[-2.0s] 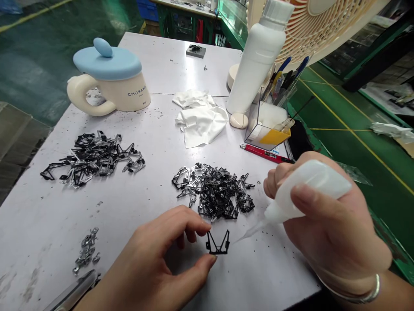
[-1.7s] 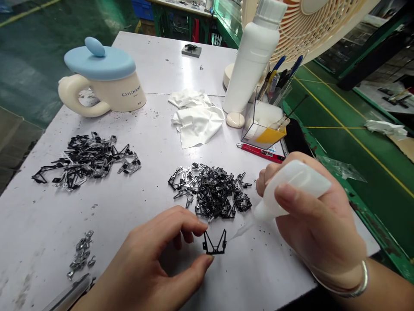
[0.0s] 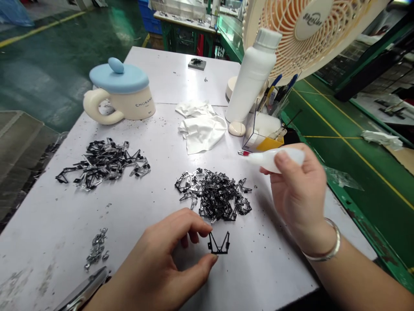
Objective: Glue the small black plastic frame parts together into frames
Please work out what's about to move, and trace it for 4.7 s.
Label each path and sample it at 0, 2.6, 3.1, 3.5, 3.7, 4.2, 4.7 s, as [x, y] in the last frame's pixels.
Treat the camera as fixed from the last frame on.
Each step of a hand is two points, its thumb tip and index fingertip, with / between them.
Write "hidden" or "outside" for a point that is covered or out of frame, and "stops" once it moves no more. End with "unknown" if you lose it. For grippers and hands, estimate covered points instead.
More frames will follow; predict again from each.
small translucent glue bottle: [275, 160] [235, 156] stops
black plastic V-strut frame: [219, 246] [218, 249] [208, 242] stops
tiny clear plastic insert: hidden [224, 226] [208, 235] stops
left hand: [203, 251]/[209, 238] [200, 252]/[209, 241] [198, 246]/[204, 236] [198, 248]/[203, 236] [198, 245]/[204, 235] stops
right hand: [276, 153]/[280, 160] [232, 234]/[227, 227] [223, 240]/[214, 243] [216, 236]/[209, 237] [214, 236]/[208, 237] stops

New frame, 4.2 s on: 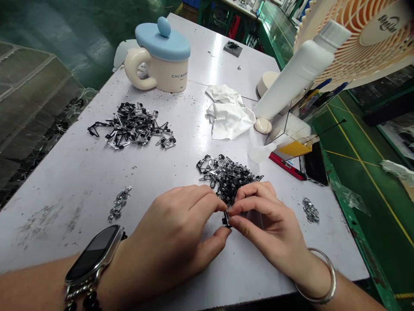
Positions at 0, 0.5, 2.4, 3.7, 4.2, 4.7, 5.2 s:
black plastic V-strut frame: [226, 220] [226, 220] [232, 228] hidden hidden hidden [237, 233]
tiny clear plastic insert: hidden hidden hidden hidden hidden [293, 212] [304, 210]
left hand: [220, 223]/[224, 214] [221, 220]/[225, 214] [231, 235]/[220, 226] unknown
right hand: [232, 217]/[229, 216] [233, 218]/[229, 219] [312, 197]/[343, 191] [334, 189]/[329, 186] [306, 210]/[300, 210] [298, 217]/[292, 214] [311, 211]/[309, 210]

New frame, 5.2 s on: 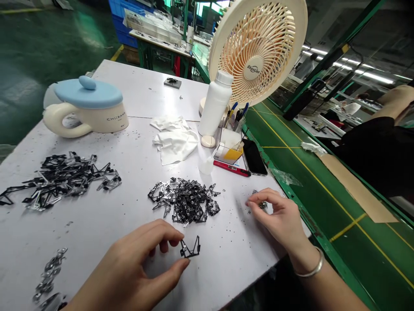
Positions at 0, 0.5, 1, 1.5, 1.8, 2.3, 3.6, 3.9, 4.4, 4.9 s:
black plastic V-strut frame: [190, 250] [190, 249] [190, 248] [186, 243] [184, 241] [183, 243] [183, 241] [184, 241] [184, 242] [186, 245]
tiny clear plastic insert: [247, 204] [228, 202] [226, 206] [210, 224] [195, 231] [191, 233] [191, 233] [191, 233] [191, 233] [191, 238]
left hand: [179, 257]/[179, 243] [179, 257]/[179, 241] [180, 255]/[179, 241] [172, 250]/[176, 236] [171, 251]/[174, 234] [173, 250]/[176, 234] [172, 250]/[175, 234] [172, 251]/[175, 234] [172, 251]/[175, 235] [172, 255]/[176, 237]
right hand: [251, 203]/[250, 203] [235, 204]/[230, 202] [232, 208]/[227, 205] [216, 225]/[208, 225] [205, 229]/[197, 230] [200, 229]/[193, 229] [199, 231]/[193, 230] [199, 231]/[193, 231] [199, 230]/[193, 231] [195, 237]/[192, 235]

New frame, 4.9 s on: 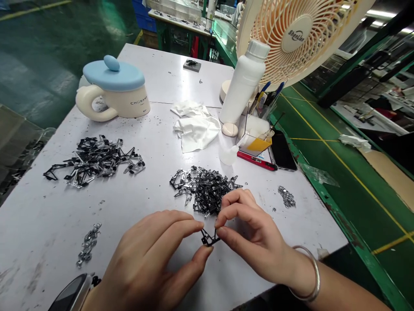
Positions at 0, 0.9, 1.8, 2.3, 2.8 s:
black plastic V-strut frame: [210, 238] [214, 241] [207, 247] [199, 238] [194, 235]
thin black stick: [274, 126] [274, 126] [274, 126] [278, 125] [280, 186]
left hand: [195, 244]/[201, 228] [209, 243]/[213, 227] [209, 242]/[203, 254] [199, 234]/[192, 245] [197, 229]/[192, 241]
right hand: [220, 230]/[217, 228] [221, 247]/[220, 223] [268, 211]/[282, 166] [281, 125]/[282, 116] [298, 167]/[319, 155]

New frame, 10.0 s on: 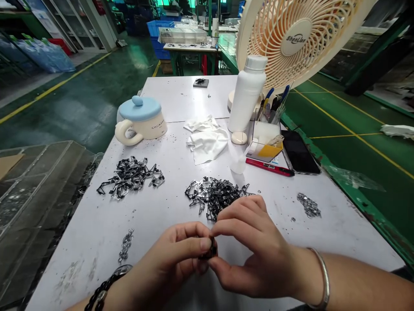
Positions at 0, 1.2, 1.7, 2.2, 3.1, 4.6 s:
small translucent glue bottle: [237, 166] [237, 166] [237, 166] [237, 166] [237, 166] [251, 188]
black plastic V-strut frame: [210, 249] [226, 209] [227, 209] hidden hidden hidden
black plastic V-strut frame: hidden [156, 180] [155, 179] [165, 189] [212, 237] [214, 239]
left hand: [213, 244]/[211, 247] [158, 186]/[158, 178] [157, 183]/[157, 170] [171, 194]/[173, 193] [201, 243]/[206, 228] [204, 244]/[210, 225]
right hand: [214, 256]/[216, 238] [223, 215]/[221, 197] [225, 216]/[221, 201] [222, 222]/[216, 208] [216, 225]/[216, 218] [256, 170]/[257, 190]

